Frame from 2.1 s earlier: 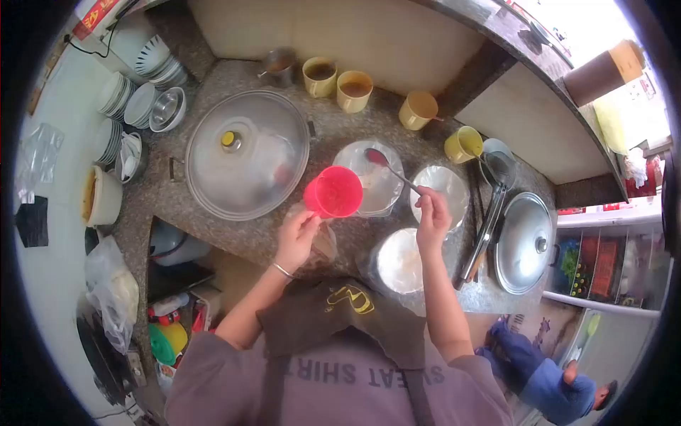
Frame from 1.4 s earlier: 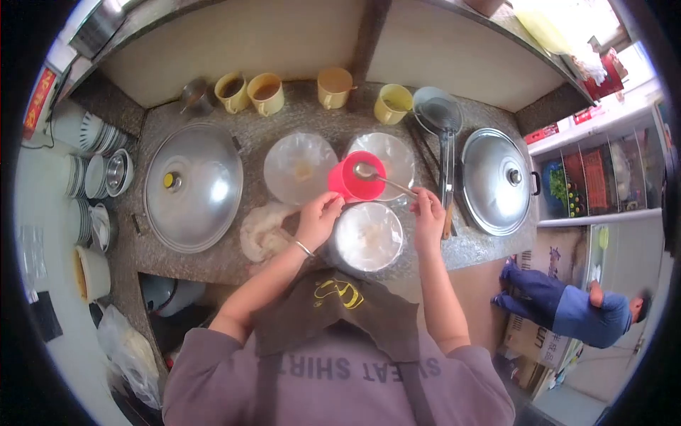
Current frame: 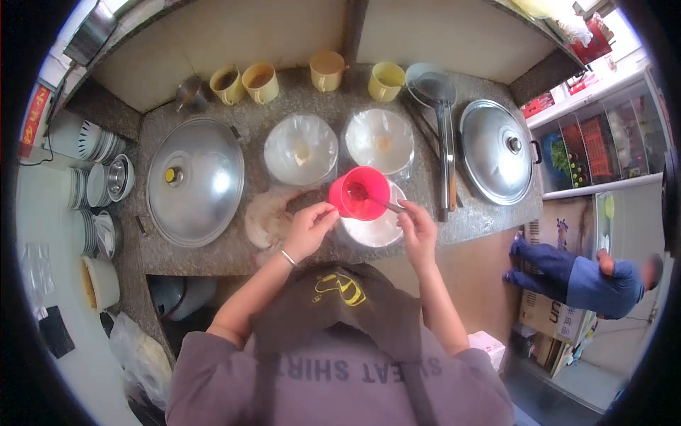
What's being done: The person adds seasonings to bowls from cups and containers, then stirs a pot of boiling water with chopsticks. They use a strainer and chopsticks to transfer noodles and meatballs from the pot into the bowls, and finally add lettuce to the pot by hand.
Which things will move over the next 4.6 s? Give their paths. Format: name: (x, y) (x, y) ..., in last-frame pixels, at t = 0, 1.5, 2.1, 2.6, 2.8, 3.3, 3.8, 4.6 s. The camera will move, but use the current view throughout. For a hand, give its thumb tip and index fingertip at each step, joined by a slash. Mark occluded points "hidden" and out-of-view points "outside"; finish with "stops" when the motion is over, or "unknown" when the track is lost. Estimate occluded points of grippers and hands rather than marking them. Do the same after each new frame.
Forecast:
red plastic cup: (361, 193) (292, 73) stops
metal seasoning spoon: (381, 202) (304, 61) stops
yellow cup of orange liquid: (260, 83) (267, 92) (355, 145) (366, 144) (369, 144) (365, 146) (365, 162) (351, 222)
thin metal spoon: hidden (282, 90) (379, 149) (415, 130) (400, 147) (414, 132) (390, 165) (374, 225)
left hand: (336, 214)/(337, 213) (254, 114)/(259, 118) (338, 173)/(339, 175) (351, 169)/(351, 169) (356, 168)/(353, 169) (350, 169)/(349, 170) (346, 184)/(345, 186) (327, 243)/(327, 243)
right hand: (403, 215)/(401, 203) (364, 167)/(368, 146) (417, 153)/(408, 154) (449, 157)/(444, 153) (428, 159)/(423, 158) (452, 158)/(445, 153) (422, 172)/(416, 170) (413, 234)/(405, 232)

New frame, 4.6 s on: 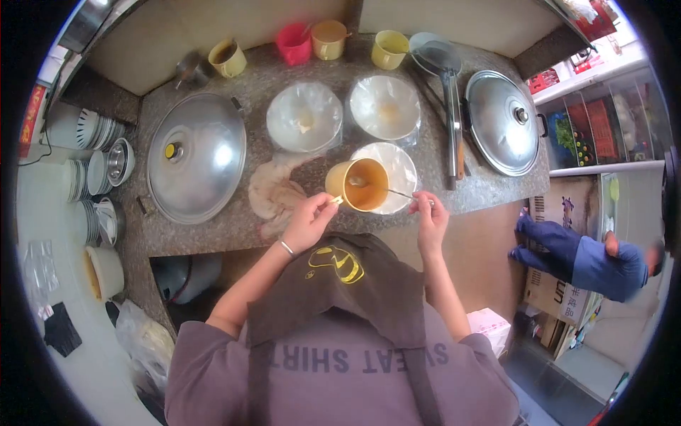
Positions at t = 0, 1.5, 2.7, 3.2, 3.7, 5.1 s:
yellow cup of orange liquid: (359, 184) (286, 146) (269, 165) (277, 151) (275, 156) (266, 151)
thin metal spoon: (383, 189) (313, 137) (267, 160) (288, 145) (273, 154) (300, 103)
left hand: (335, 208)/(335, 208) (273, 176)/(276, 176) (257, 198)/(261, 197) (264, 184)/(267, 183) (261, 189)/(265, 190) (259, 180)/(262, 181)
right hand: (424, 197)/(416, 195) (359, 129)/(351, 132) (332, 90)/(330, 75) (312, 138)/(306, 126) (326, 102)/(327, 108) (346, 107)/(339, 103)

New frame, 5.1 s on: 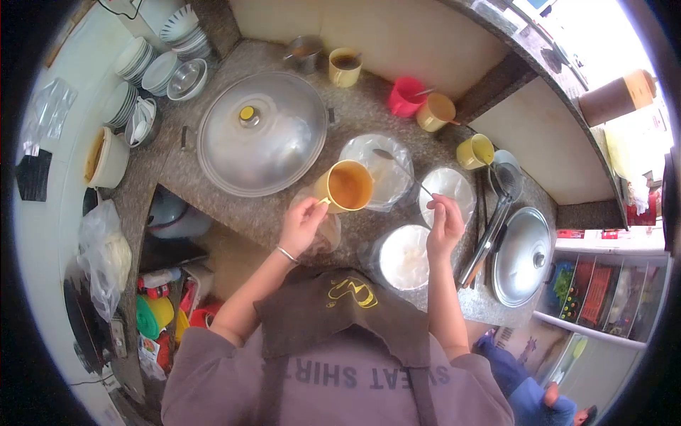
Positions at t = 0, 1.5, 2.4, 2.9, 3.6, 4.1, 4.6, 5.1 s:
yellow cup of orange liquid: (346, 186) (365, 111) (376, 79) stops
thin metal spoon: (402, 170) (376, 128) (399, 71) stops
yellow cup of dark sauce: (345, 67) (345, 67) (346, 61) (359, 89) (367, 171) (343, 173) (415, 192) (433, 197)
black spoon: hidden hidden (357, 56) (376, 97) (391, 183) (405, 178) (426, 207) (471, 217)
left hand: (324, 206)/(324, 207) (337, 119)/(340, 124) (345, 74)/(344, 78) (326, 101)/(328, 104) (348, 189)/(344, 186) (321, 190)/(319, 189) (395, 204)/(390, 202) (412, 205)/(408, 204)
right hand: (440, 203)/(435, 195) (388, 156)/(399, 137) (364, 220)/(370, 213) (393, 157)/(407, 145) (412, 195)/(411, 191) (428, 199)/(429, 195) (441, 219)/(442, 216) (483, 242)/(483, 239)

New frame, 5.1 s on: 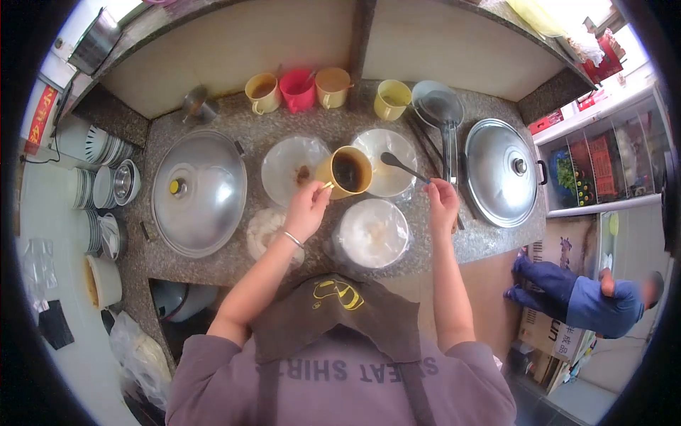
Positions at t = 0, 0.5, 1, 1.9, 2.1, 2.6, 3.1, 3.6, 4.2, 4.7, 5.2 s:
yellow cup of dark sauce: (345, 173) (355, 213) (339, 246) (345, 260) (338, 251) (330, 245) (222, 150) (228, 97) stops
black spoon: (405, 167) (385, 211) (382, 243) (377, 256) (394, 252) (388, 247) (234, 153) (235, 85) (235, 85) hidden hidden
steel cup of brown paste: (199, 104) (199, 104) (199, 104) (199, 104) (199, 104) (199, 104) (199, 104) (199, 104) (198, 103) (180, 135) (334, 257)
small metal ladle: hidden hidden hidden hidden hidden hidden hidden (203, 101) (211, 100) (202, 132) (343, 253)
left hand: (328, 191)/(327, 192) (338, 232)/(334, 230) (321, 258)/(320, 256) (328, 271)/(325, 268) (317, 265)/(316, 264) (304, 260)/(305, 260) (201, 168)/(207, 172) (220, 109)/(222, 115) (192, 113)/(194, 118) (166, 166)/(169, 171) (316, 285)/(318, 283)
right hand: (431, 185)/(431, 182) (411, 222)/(413, 216) (410, 262)/(411, 257) (407, 272)/(407, 268) (423, 273)/(423, 269) (421, 268)/(424, 267) (298, 227)/(303, 202) (279, 238)/(285, 227) (286, 229)/(290, 221) (265, 208)/(278, 177) (357, 266)/(353, 254)

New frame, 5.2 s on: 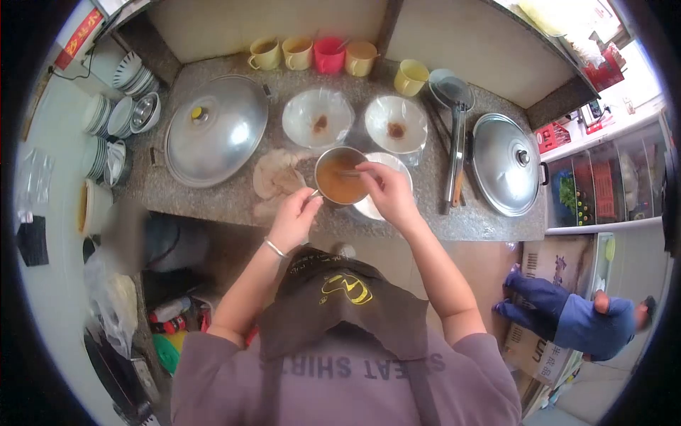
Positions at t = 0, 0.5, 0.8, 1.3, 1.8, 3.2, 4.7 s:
steel cup of brown paste: (343, 176) (353, 191) (349, 190) (363, 190) (368, 194) (371, 193) (238, 51)
small metal ladle: (352, 173) (386, 186) (404, 180) (389, 191) (386, 200) (389, 202) hidden
left hand: (320, 199)/(321, 202) (333, 211)/(328, 210) (330, 209)/(325, 207) (341, 207)/(336, 204) (346, 209)/(340, 206) (350, 207)/(343, 206) (218, 63)/(220, 65)
right hand: (365, 180)/(363, 170) (423, 201)/(416, 195) (433, 205)/(429, 196) (423, 211)/(417, 203) (408, 214)/(403, 206) (414, 211)/(408, 204) (431, 220)/(433, 217)

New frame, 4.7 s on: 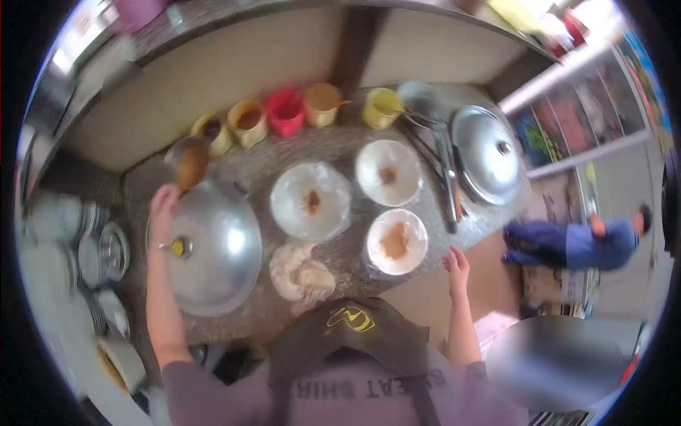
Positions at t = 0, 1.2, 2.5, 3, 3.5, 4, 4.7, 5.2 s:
steel cup of brown paste: (188, 163) hidden hidden hidden hidden hidden (464, 147) (464, 147)
long dark chopsticks: (424, 158) (445, 176) (554, 229) (526, 195) (525, 184) (497, 170) (512, 203) (517, 193)
steel pot lid with metal knob: (485, 154) (485, 154) (467, 155) (405, 196) (406, 198) (409, 201) (410, 204) (407, 208)
left hand: (173, 190)/(176, 188) (429, 154)/(422, 144) (503, 148)/(498, 130) (445, 198)/(437, 174) (448, 203)/(442, 177) (450, 206)/(446, 180) (450, 213)/(445, 187) (446, 221)/(442, 193)
right hand: (452, 254)/(451, 248) (467, 212)/(471, 203) (561, 228)/(554, 231) (534, 197)/(526, 195) (532, 182)/(525, 183) (507, 170)/(504, 168) (515, 200)/(510, 200) (527, 192)/(521, 192)

